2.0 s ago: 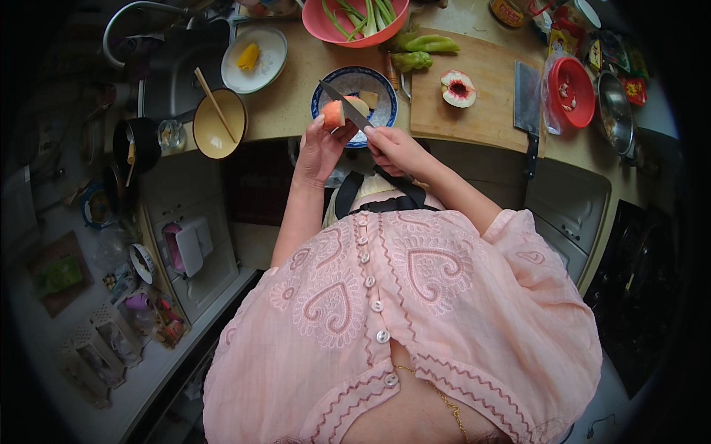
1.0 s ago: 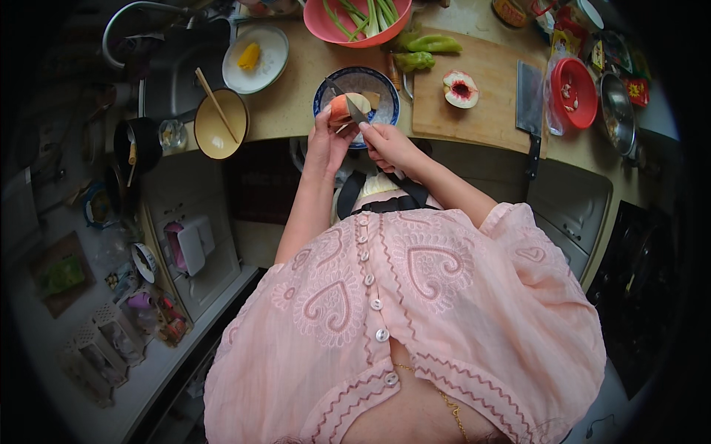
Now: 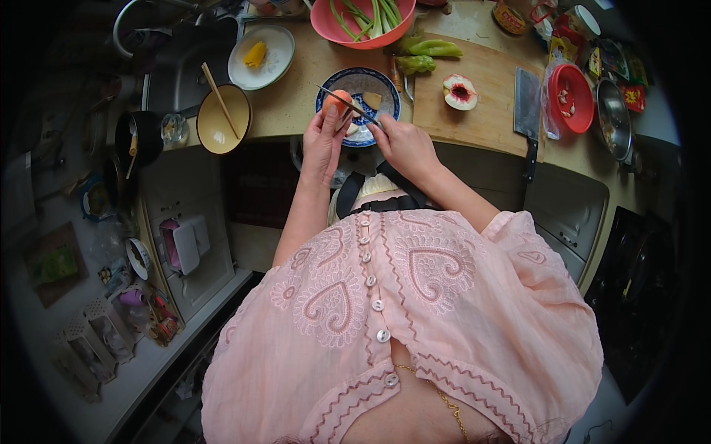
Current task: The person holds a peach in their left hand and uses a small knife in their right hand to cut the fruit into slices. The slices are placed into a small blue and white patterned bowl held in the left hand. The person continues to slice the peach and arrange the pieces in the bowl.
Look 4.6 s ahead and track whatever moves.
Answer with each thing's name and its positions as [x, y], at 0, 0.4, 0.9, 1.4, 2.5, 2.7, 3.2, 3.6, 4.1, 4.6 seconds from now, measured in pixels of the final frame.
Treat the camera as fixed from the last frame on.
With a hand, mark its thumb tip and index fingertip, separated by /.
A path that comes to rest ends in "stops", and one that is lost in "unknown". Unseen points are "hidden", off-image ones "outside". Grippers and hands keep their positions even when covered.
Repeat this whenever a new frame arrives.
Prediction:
small knife: [360, 111] [359, 113] [356, 115] [358, 111] [371, 101] [358, 111] [358, 114] stops
right hand: [371, 130]/[385, 131] [370, 129]/[384, 129] [366, 130]/[380, 129] [370, 126]/[387, 127] [379, 126]/[386, 141] [372, 126]/[381, 149] [367, 127]/[379, 149] [365, 127]/[376, 150] [361, 127]/[372, 149] [364, 124]/[373, 142]

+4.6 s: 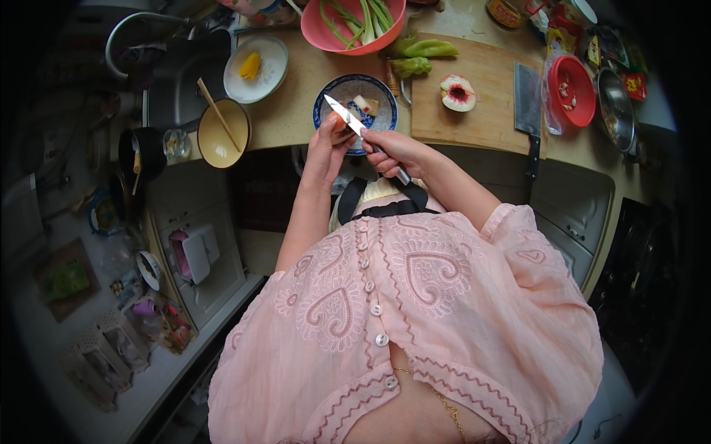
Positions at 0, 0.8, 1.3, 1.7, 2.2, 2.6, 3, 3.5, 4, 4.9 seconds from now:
left hand: [330, 117]/[342, 111] [313, 122]/[336, 108] [326, 122]/[335, 113] [334, 120]/[332, 113] [336, 120]/[331, 115] [339, 121]/[332, 115] [341, 121]/[333, 116] stops
right hand: [362, 131]/[372, 150] [371, 131]/[372, 144] [369, 140]/[375, 138] [370, 141]/[379, 137] [370, 141]/[382, 135] stops

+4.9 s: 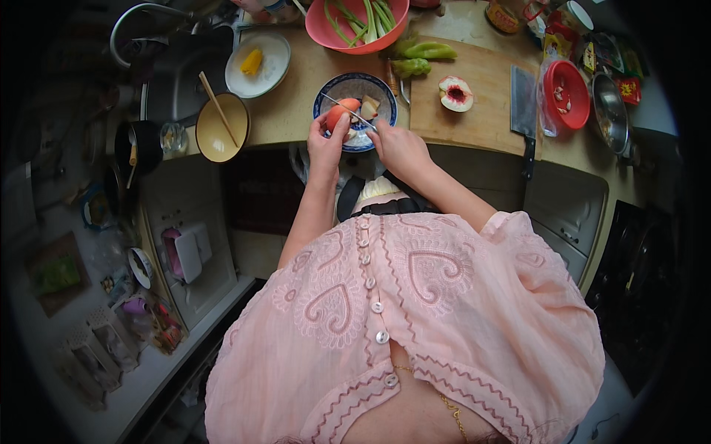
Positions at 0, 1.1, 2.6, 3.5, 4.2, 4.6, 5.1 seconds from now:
left hand: [345, 117]/[333, 113] [350, 117]/[335, 114] [342, 124]/[327, 108] [338, 121]/[321, 108] [315, 117]/[337, 104] [325, 115]/[346, 104] [325, 115]/[341, 107]
right hand: [370, 136]/[383, 131] [371, 135]/[383, 132] [377, 143]/[390, 141] [382, 138]/[393, 139] [368, 130]/[374, 152] stops

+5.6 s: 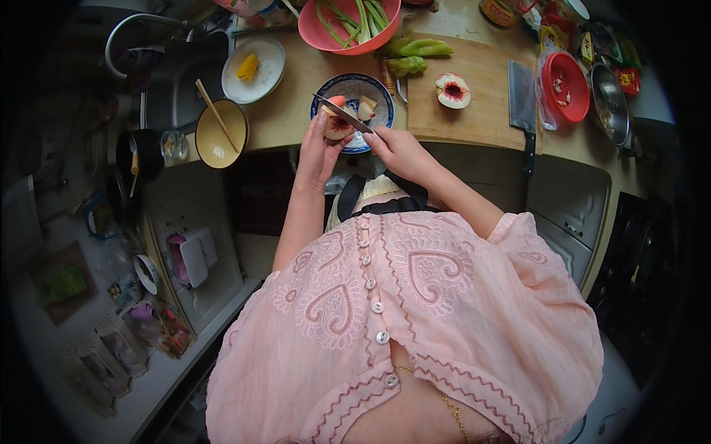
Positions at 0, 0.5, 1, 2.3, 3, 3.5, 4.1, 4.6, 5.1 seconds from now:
small knife: [351, 119] [360, 117] [361, 122] [368, 123] [366, 119] [362, 118] [358, 119] [361, 122] [362, 123]
left hand: [320, 112]/[335, 105] [338, 118]/[329, 110] [346, 119]/[323, 117] [330, 115]/[331, 115] [325, 113]/[335, 115] [312, 114]/[339, 105] [326, 119]/[333, 110] [331, 119]/[341, 113] [336, 118]/[340, 112]
right hand: [368, 137]/[376, 144] [374, 137]/[388, 137] [371, 137]/[386, 133] [378, 133]/[393, 130] [379, 135]/[394, 132] [375, 137]/[387, 140] [374, 137]/[388, 136] [373, 140]/[388, 138] [375, 139]/[388, 132]

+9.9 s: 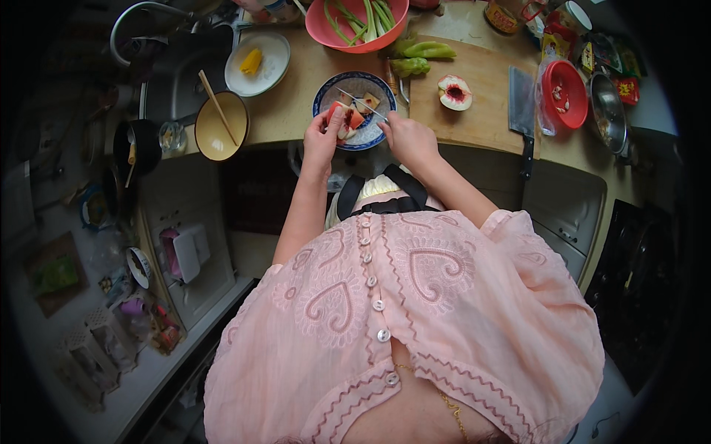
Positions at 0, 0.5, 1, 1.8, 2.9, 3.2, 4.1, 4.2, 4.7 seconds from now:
small knife: [368, 108] [358, 115] [363, 114] [361, 124] [360, 122] stops
left hand: [337, 109]/[342, 110] [311, 117]/[340, 111] [330, 122]/[338, 109] [341, 119]/[333, 110] stops
right hand: [381, 126]/[394, 126] [372, 133]/[381, 135] [376, 135]/[388, 138] [375, 138]/[377, 126] [376, 138]/[382, 131] stops

